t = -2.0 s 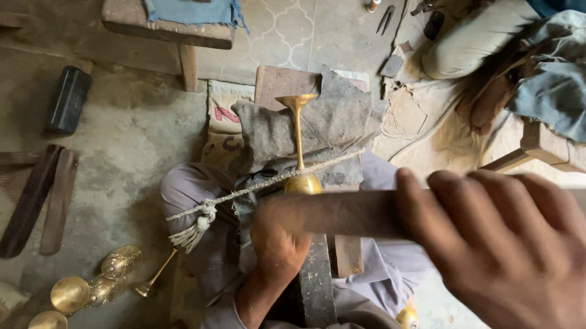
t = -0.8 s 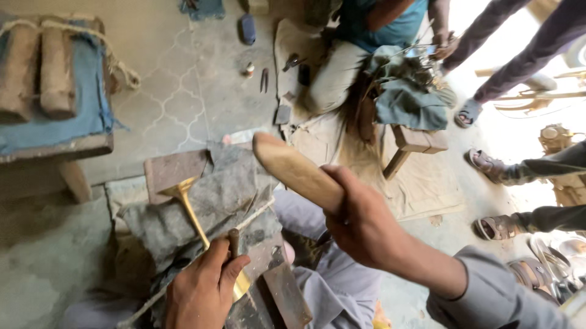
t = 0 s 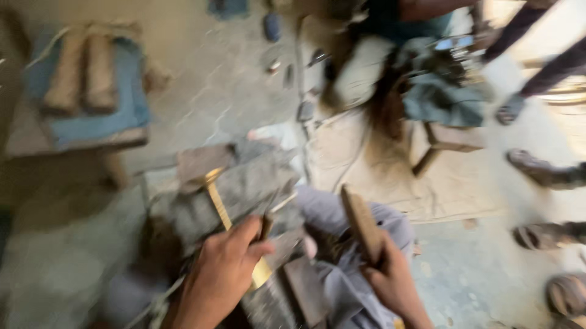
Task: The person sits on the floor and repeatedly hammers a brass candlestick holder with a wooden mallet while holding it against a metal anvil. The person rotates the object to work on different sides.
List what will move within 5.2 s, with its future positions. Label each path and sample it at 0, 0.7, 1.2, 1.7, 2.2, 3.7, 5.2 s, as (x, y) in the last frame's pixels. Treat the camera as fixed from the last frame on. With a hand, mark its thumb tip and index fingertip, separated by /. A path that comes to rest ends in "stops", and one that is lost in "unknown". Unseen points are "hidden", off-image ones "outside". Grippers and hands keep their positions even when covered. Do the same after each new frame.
wooden mallet bar: (363, 228) (376, 217) (336, 219) (331, 188) (311, 203) (314, 216) (351, 218)
small metal punch: (265, 229) (279, 230) (277, 232) (241, 242) (241, 242) hidden (286, 237)
left hand: (273, 244)/(261, 224) (279, 249)/(274, 224) (262, 246)/(273, 228) (253, 252)/(239, 237) (250, 251)/(236, 239) (261, 263)/(250, 250) (270, 247)/(276, 242)
right hand: (362, 266)/(366, 231) (366, 257)/(372, 231) (355, 240)/(356, 214) (345, 208)/(353, 177) (345, 201)/(330, 179) (353, 207)/(327, 181) (373, 234)/(367, 210)

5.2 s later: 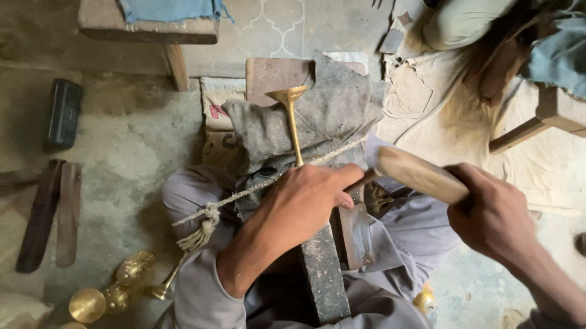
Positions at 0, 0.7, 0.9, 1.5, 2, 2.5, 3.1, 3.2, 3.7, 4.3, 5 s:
wooden mallet bar: (428, 178) (479, 133) (416, 159) (406, 131) (358, 139) (350, 152) (411, 108) (382, 151) (427, 177) (472, 137) (433, 214)
small metal punch: (361, 181) (328, 185) (330, 186) (318, 187) (320, 186) (320, 189) (340, 183) (341, 182) (304, 163) (332, 160) (359, 193)
left hand: (341, 186)/(347, 183) (335, 200)/(324, 180) (336, 201)/(325, 188) (330, 198)/(321, 183) (330, 199)/(320, 185) (328, 200)/(318, 190) (342, 202)/(338, 180) (344, 202)/(339, 175) (321, 180)/(314, 165) (337, 184)/(325, 159) (339, 201)/(357, 189)
right hand: (451, 202)/(453, 175) (454, 178)/(465, 148) (450, 161)/(455, 135) (460, 164)/(486, 141) (401, 172)/(403, 142) (408, 168)/(418, 145) (407, 182)/(414, 159) (411, 187)/(426, 168) (420, 214)/(437, 198) (441, 197)/(464, 156) (411, 240)/(427, 221)

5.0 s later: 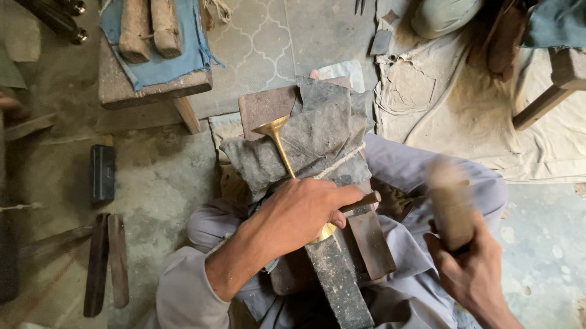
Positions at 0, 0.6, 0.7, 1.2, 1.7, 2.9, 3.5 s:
wooden mallet bar: (451, 208) (432, 169) (399, 187) (455, 170) (425, 204) (532, 181) (443, 169)
small metal punch: (360, 203) (326, 196) (325, 204) (329, 196) (358, 206) (330, 196) (347, 209)
left hand: (342, 214)/(357, 200) (333, 217)/(323, 191) (330, 217)/(325, 193) (340, 215)/(323, 194) (342, 218)/(350, 207) (336, 215)/(323, 190) (329, 211)/(343, 198)
right hand: (434, 240)/(447, 217) (447, 201)/(449, 163) (453, 206)/(448, 167) (475, 202)/(490, 174) (447, 237)/(453, 210) (476, 224)/(504, 202) (454, 173)/(457, 142)

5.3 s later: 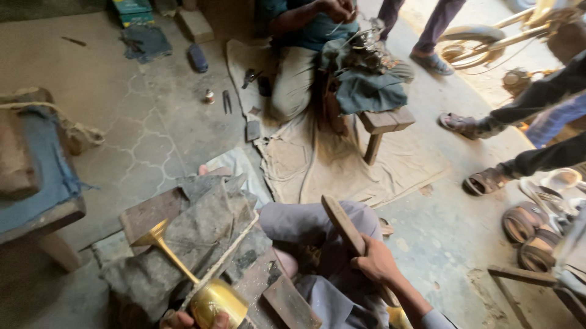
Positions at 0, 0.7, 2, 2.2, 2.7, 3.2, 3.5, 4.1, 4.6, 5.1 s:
wooden mallet bar: (353, 236) (348, 229) (188, 293) (205, 265) (308, 202) (310, 183) (320, 179) (326, 169) (238, 237) (247, 253)
small metal punch: hidden outside hidden hidden (232, 282) (242, 275) (233, 292) (214, 286) (218, 283) (219, 285)
right hand: (350, 260)/(351, 235) (345, 249)/(347, 229) (158, 305)/(117, 304) (214, 227)/(190, 221) (325, 218)/(315, 192) (316, 233)/(299, 225) (325, 240)/(330, 218) (338, 232)/(327, 195) (299, 223)/(287, 211) (306, 230)/(290, 216)

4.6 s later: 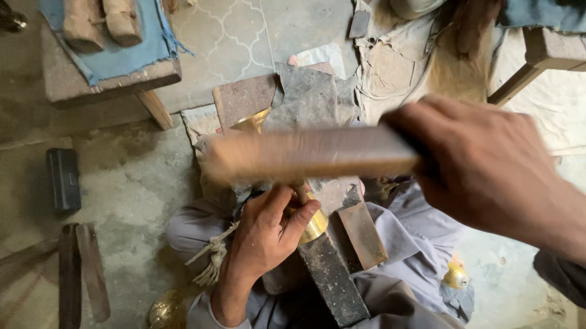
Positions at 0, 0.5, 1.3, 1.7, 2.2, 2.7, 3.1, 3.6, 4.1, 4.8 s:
wooden mallet bar: (334, 154) (336, 172) (310, 123) (300, 142) (320, 179) (309, 167) (308, 166) (320, 103) (312, 156) (339, 171)
small metal punch: (303, 193) (304, 195) (305, 198) (306, 200) (302, 209) (302, 202) (299, 196) (302, 199) (298, 195) (303, 207)
left hand: (316, 205)/(306, 194) (318, 207)/(307, 193) (319, 211)/(311, 199) (320, 213)/(309, 204) (318, 216)/(313, 205) (317, 213)/(314, 197) (313, 208)/(306, 198) (318, 208)/(309, 193) (316, 208)/(308, 199) (316, 212)/(306, 204)
right hand: (415, 161)/(403, 141) (416, 171)/(400, 148) (388, 187)/(382, 150) (394, 190)/(388, 156) (411, 185)/(408, 164) (386, 180)/(379, 145) (390, 183)/(385, 148) (367, 186)/(366, 146) (386, 156)/(373, 140) (399, 162)/(392, 149)

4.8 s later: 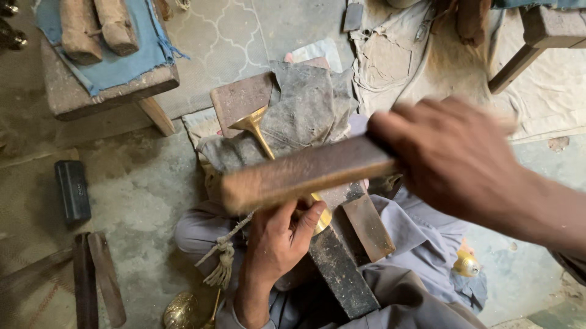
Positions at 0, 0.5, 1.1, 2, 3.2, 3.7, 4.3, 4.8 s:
wooden mallet bar: (339, 164) (323, 171) (341, 124) (304, 108) outside (392, 50) (380, 31) (360, 126)
small metal punch: (305, 202) (305, 208) (265, 186) (293, 189) (312, 171) (313, 177) (316, 181) (314, 186)
left hand: (319, 206)/(309, 199) (320, 215)/(310, 200) (287, 191)/(280, 185) (310, 197)/(302, 185) (324, 190)/(316, 174) (322, 195)/(317, 175) (326, 201)/(317, 183) (326, 203)/(320, 181)
right hand: (398, 151)/(391, 138) (384, 162)/(378, 144) (402, 164)/(391, 127) (366, 145)/(353, 105) (390, 115)/(397, 105) (392, 115)/(393, 110) (400, 120)/(399, 98) (423, 138)/(405, 114)

